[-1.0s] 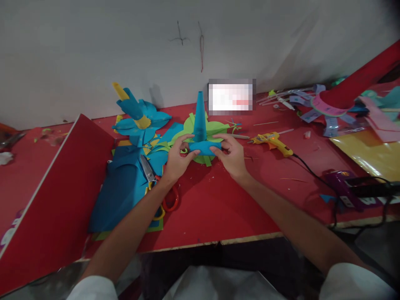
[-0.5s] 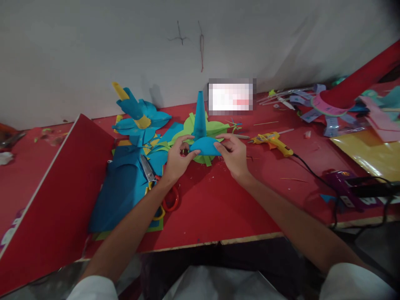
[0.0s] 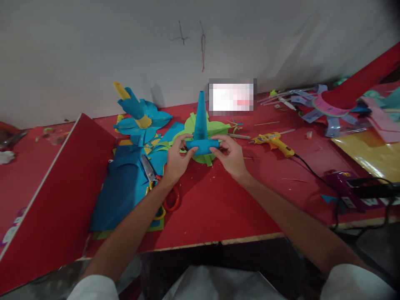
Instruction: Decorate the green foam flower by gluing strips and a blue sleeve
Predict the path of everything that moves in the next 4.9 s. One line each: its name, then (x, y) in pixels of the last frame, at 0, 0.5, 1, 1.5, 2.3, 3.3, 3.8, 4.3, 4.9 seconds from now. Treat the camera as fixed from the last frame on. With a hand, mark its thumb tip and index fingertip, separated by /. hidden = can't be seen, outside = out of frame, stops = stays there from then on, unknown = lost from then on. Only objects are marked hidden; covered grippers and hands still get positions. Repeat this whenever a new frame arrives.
rounded blue foam petal piece: (202, 146) (204, 146) (205, 145) (205, 145) (205, 145) (186, 152) (159, 140) (148, 140) (148, 140)
green foam flower with blue cone: (201, 133) (201, 133) (201, 133) (201, 133) (201, 133) (201, 133) (201, 133) (200, 133) (201, 94)
left hand: (198, 147)/(192, 136) (201, 148)/(195, 136) (202, 149)/(196, 137) (202, 149)/(197, 137) (202, 151)/(199, 138) (177, 140)/(181, 141) (149, 131)/(147, 128) (183, 140)/(187, 141) (172, 138)/(175, 135)
right hand: (210, 147)/(211, 140) (208, 149)/(211, 140) (209, 148)/(212, 140) (208, 149)/(211, 140) (206, 151)/(209, 140) (216, 143)/(213, 145) (217, 143)/(214, 145) (198, 142)/(194, 136) (201, 77)/(196, 70)

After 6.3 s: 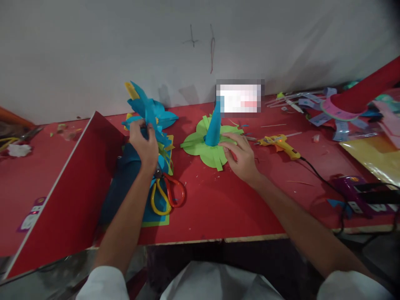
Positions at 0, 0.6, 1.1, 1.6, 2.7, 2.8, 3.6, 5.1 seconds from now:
rounded blue foam petal piece: (152, 123) (167, 130) (171, 133) (171, 133) (171, 133) (171, 133) (175, 133) (210, 145)
blue foam flower with yellow cone: (145, 112) (145, 112) (145, 112) hidden (144, 114) (144, 114) (155, 123) (155, 123)
left hand: (150, 124)/(150, 123) (180, 141)/(180, 136) (151, 141)/(141, 136) unknown
right hand: (226, 149)/(216, 145) (224, 152)/(213, 150) (224, 152)/(213, 152) (221, 157)/(211, 157) (217, 161)/(207, 163) (216, 162)/(207, 164) (216, 164)/(206, 165) (221, 151)/(219, 151)

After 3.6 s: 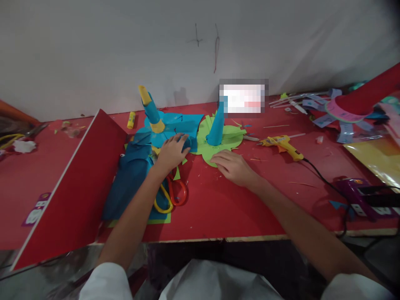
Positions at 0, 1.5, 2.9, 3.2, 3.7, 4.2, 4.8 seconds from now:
rounded blue foam petal piece: (179, 132) (213, 144) (195, 174) (195, 174) (192, 178) (189, 178) (180, 133)
blue foam sheet with curved edge: (192, 127) (192, 127) (175, 121) (179, 126) (209, 159) (222, 163) (227, 157)
left hand: (188, 148)/(188, 135) (194, 153)/(197, 137) (167, 129)/(162, 125) (164, 124)/(162, 124) (192, 150)/(190, 148) (200, 162)/(200, 156) (175, 132)/(169, 131)
right hand: (218, 163)/(208, 164) (224, 150)/(221, 151) (206, 180)/(202, 179) (207, 177)/(203, 175) (216, 163)/(210, 147) (233, 162)/(218, 153) (238, 156)/(227, 146)

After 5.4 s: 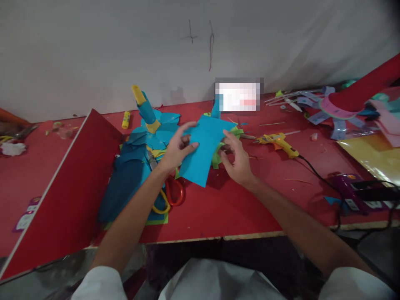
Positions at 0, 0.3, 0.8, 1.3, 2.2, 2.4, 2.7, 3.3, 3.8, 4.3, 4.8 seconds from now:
blue foam sheet with curved edge: (203, 149) (169, 139) (185, 128) (159, 136) (172, 137) (171, 135) (171, 137) (173, 138) (175, 142) stops
scissors with red and yellow handles: (164, 183) (164, 183) (160, 176) (194, 154) (214, 153) (214, 152) (214, 152) (213, 154) (215, 158) (216, 166) (229, 166)
left hand: (194, 140)/(190, 121) (162, 122)/(161, 108) (178, 117)/(177, 112) (155, 127)/(154, 123) (162, 133)/(161, 142) (161, 133)/(160, 143) (162, 135)/(161, 144) (166, 136)/(164, 144) (166, 137)/(166, 145) stops
right hand: (223, 153)/(221, 133) (192, 177)/(185, 178) (166, 193)/(158, 175) (202, 175)/(204, 160) (213, 164)/(223, 165) (213, 164)/(222, 165) (213, 166)/(221, 165) (214, 167)/(219, 162) (214, 170)/(219, 163) (216, 175)/(217, 167) (228, 179)/(232, 172)

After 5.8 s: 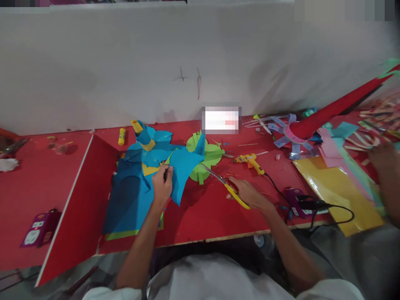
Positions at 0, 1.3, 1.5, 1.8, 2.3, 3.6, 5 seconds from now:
blue foam sheet with curved edge: (182, 169) (191, 180) (191, 180) (190, 181) (190, 182) (157, 167) (157, 167)
scissors with red and yellow handles: (226, 182) (222, 183) (221, 184) (221, 185) (219, 186) (229, 190) (228, 190)
small blue foam piece: hidden hidden hidden hidden hidden (214, 177) (209, 168)
left hand: (171, 167)/(170, 173) (183, 174)/(182, 180) (183, 174)/(182, 180) (183, 174)/(181, 181) (183, 176)/(183, 182) (206, 173)/(215, 173) (205, 168)/(203, 171)
right hand: (224, 194)/(228, 188) (221, 196)/(225, 187) (220, 196)/(225, 187) (220, 196)/(224, 186) (218, 192)/(223, 187) (241, 193)/(237, 188) (210, 166)/(214, 173)

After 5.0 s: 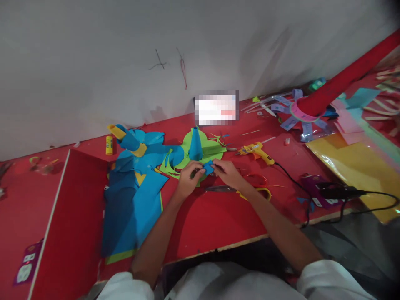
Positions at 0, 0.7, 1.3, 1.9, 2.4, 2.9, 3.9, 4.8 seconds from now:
scissors with red and yellow handles: (235, 188) (235, 188) (235, 188) (235, 188) (235, 188) (235, 188) (235, 188) (232, 174)
small blue foam piece: (208, 167) (206, 168) (205, 168) (204, 165) (206, 164) (209, 162) (200, 160) (195, 154)
left hand: (204, 169)/(202, 172) (206, 170)/(204, 172) (207, 171)/(201, 175) (205, 169)/(199, 174) (203, 167)/(202, 164) (191, 168)/(195, 163) (198, 161)/(196, 161) (192, 157)/(192, 156)
right hand: (209, 166)/(215, 173) (207, 169)/(209, 171) (208, 167)/(210, 170) (206, 169)/(211, 173) (205, 171)/(211, 175) (208, 167)/(212, 169) (250, 184)/(243, 177) (231, 177)/(238, 180)

